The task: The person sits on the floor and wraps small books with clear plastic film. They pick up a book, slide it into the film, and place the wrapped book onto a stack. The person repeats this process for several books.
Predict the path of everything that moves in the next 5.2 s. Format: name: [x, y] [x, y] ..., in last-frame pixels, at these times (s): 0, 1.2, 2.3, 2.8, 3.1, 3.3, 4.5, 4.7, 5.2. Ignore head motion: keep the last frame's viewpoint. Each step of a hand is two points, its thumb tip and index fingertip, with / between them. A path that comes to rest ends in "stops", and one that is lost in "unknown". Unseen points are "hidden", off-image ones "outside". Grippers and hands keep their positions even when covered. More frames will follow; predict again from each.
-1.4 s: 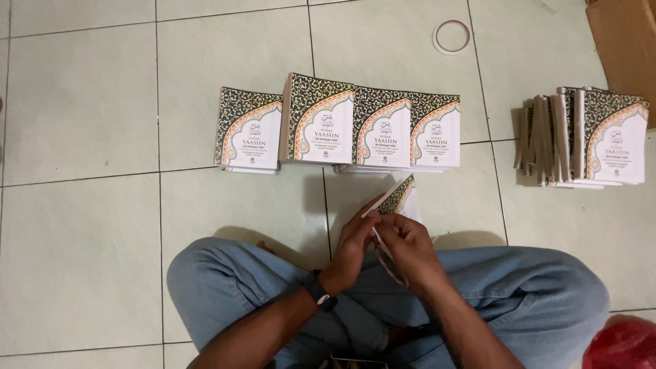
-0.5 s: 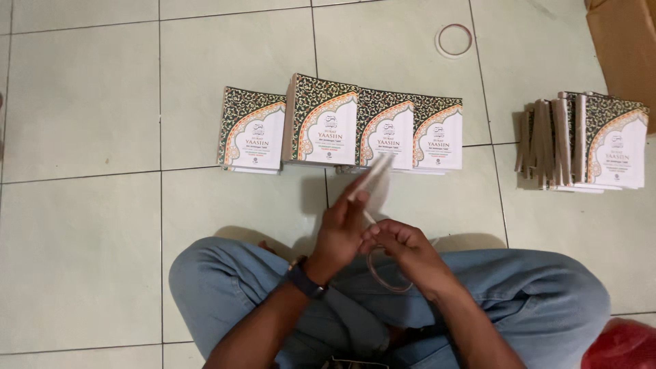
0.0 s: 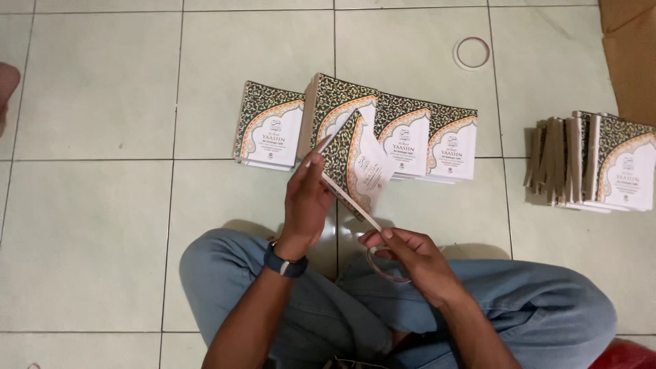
patterned Yaasiin booklet: [358, 167] [357, 165] [360, 171] [364, 174] [363, 174] [363, 174] [365, 172] [373, 172] [374, 172]
thin roll of tape: [391, 262] [385, 272] [388, 281] [386, 276] [385, 276] [384, 275] [399, 244] stops
left hand: [318, 165]/[331, 142] [310, 160]/[324, 142] [314, 162]/[331, 145] [315, 162]/[332, 147] [315, 162]/[332, 147] [315, 163]/[332, 147] [298, 157]/[333, 150] [341, 175]/[336, 185] [338, 177]/[354, 164]
right hand: [385, 238]/[368, 250] [376, 241]/[361, 254] [377, 246]/[365, 266] [374, 243]/[362, 261] [373, 242]/[362, 262] [372, 242]/[361, 263] [378, 242]/[377, 249] stops

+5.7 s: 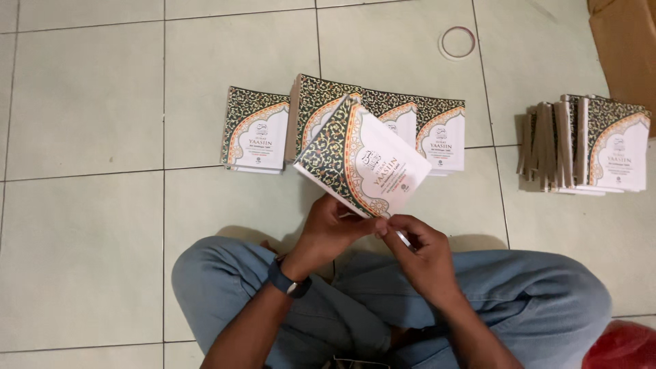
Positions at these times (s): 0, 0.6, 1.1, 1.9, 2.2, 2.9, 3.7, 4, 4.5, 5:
patterned Yaasiin booklet: [362, 160] [351, 168] [378, 165] [488, 194] stops
left hand: [384, 229]/[379, 209] [387, 219]/[367, 196] [411, 229]/[395, 199] [491, 239]/[466, 229] [376, 147]/[374, 136] [289, 131]/[287, 128] [250, 136]/[232, 113] [247, 120]/[232, 103] [237, 120]/[224, 93] [224, 120]/[222, 117]
right hand: [384, 234]/[383, 235] [392, 228]/[387, 223] [376, 251]/[375, 245] [341, 266]/[340, 265] [343, 258]/[346, 261] [352, 255]/[353, 256] [347, 263]/[347, 256] [351, 264]/[346, 258] [354, 258]/[340, 247] [354, 258]/[356, 244]

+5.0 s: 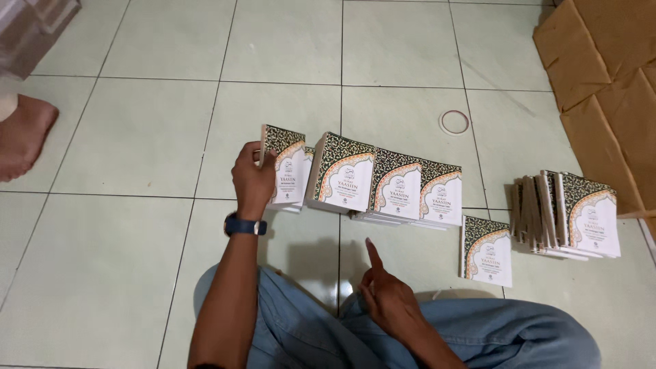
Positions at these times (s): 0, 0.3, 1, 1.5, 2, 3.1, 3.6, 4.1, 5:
patterned Yaasiin booklet: [284, 165] [271, 153] [416, 239] [416, 243] [417, 244] [405, 241] [389, 233] [380, 230] [370, 230]
thin roll of tape: hidden [379, 284] [403, 290] [406, 294] [408, 299] [393, 303] [384, 312] [382, 314] [378, 318]
left hand: [271, 158]/[269, 156] [253, 169]/[242, 167] [392, 262]/[398, 252] [396, 273]/[402, 247] [400, 273]/[412, 248] [389, 262]/[394, 248] [383, 248]/[386, 244] [345, 230]/[353, 231] [328, 217]/[337, 231]
right hand: [365, 291]/[368, 278] [365, 288]/[361, 284] [401, 264]/[398, 264] [399, 268]/[398, 271] [400, 272]/[400, 274] [389, 282]/[383, 269] [386, 276]/[387, 259] [381, 272]/[368, 280] [371, 289]/[357, 304]

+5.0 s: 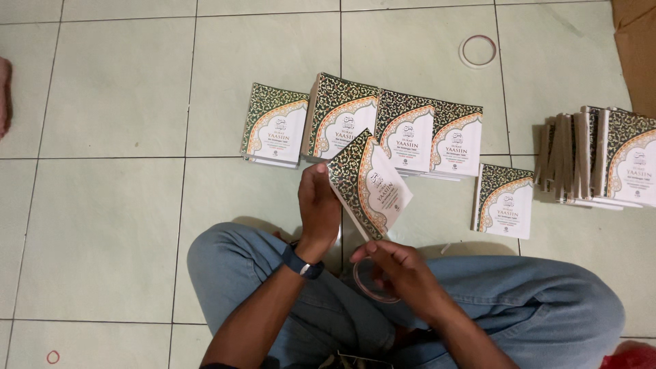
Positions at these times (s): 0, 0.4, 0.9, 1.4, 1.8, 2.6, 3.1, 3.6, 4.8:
patterned Yaasiin booklet: [369, 186] [361, 176] [357, 172] [356, 170] [353, 170] [353, 169] [353, 169] [353, 170] [375, 177]
left hand: [320, 175]/[332, 188] [309, 168]/[323, 169] [300, 166]/[316, 162] [298, 167]/[314, 162] [298, 166]/[311, 161] [298, 167]/[312, 161] [298, 167]/[311, 161] [297, 169]/[312, 162] [338, 176]/[333, 169]
right hand: [370, 251]/[355, 266] [375, 246]/[355, 266] [371, 245]/[352, 247] [370, 244]/[352, 245] [371, 246]/[352, 250] [371, 244]/[354, 250] [370, 243]/[353, 249] [369, 242]/[353, 249] [381, 239]/[376, 239]

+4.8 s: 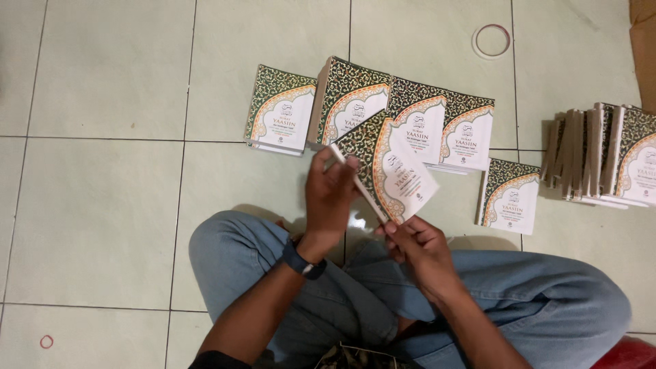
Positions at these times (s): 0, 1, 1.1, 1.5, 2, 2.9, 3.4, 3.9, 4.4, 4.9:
patterned Yaasiin booklet: [384, 168] [394, 164] [387, 156] [377, 151] [371, 153] [505, 182] [512, 196] stops
patterned Yaasiin booklet: [280, 107] [280, 107] [280, 107] [280, 107] [280, 107] [280, 107] [280, 107] [282, 108] [259, 102] [298, 112]
thin roll of tape: hidden hidden hidden [418, 229] [434, 234] hidden hidden hidden hidden hidden
left hand: [350, 166]/[343, 159] [405, 207]/[390, 189] [402, 202]/[383, 181] [399, 200]/[376, 178] [410, 215]/[376, 178] [513, 235]/[506, 196] [439, 169]/[445, 155] [280, 133]/[255, 110] [253, 120]/[252, 117] [221, 134]/[276, 77]
right hand: [390, 232]/[385, 232] [406, 221]/[403, 230] [409, 221]/[403, 227] [414, 222]/[411, 218] [412, 217]/[408, 215] [358, 259]/[356, 240] [356, 244]/[358, 246] [358, 254]/[354, 237] [381, 249]/[372, 230] [390, 300]/[394, 269]

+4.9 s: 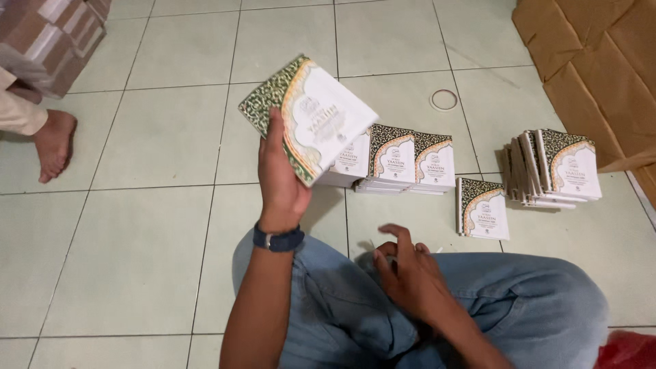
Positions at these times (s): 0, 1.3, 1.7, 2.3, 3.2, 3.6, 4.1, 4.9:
patterned Yaasiin booklet: [308, 120] [383, 173] [342, 154] [413, 187] [411, 188] [411, 189] [414, 189] [394, 182]
thin roll of tape: hidden [406, 224] [398, 224] [401, 232] [401, 236] [402, 238] [402, 241] [394, 233]
left hand: [271, 119]/[295, 101] [353, 168]/[362, 164] [338, 170]/[323, 155] [396, 195]/[405, 181] [395, 197]/[405, 181] [396, 201]/[405, 184] [400, 196]/[410, 183] [382, 185]/[390, 177]
right hand: [380, 261]/[382, 239] [422, 206]/[420, 209] [403, 213]/[405, 215] [403, 206]/[403, 210] [400, 209]/[402, 214] [401, 209]/[401, 214] [400, 214]/[401, 218] [393, 209]/[388, 202]

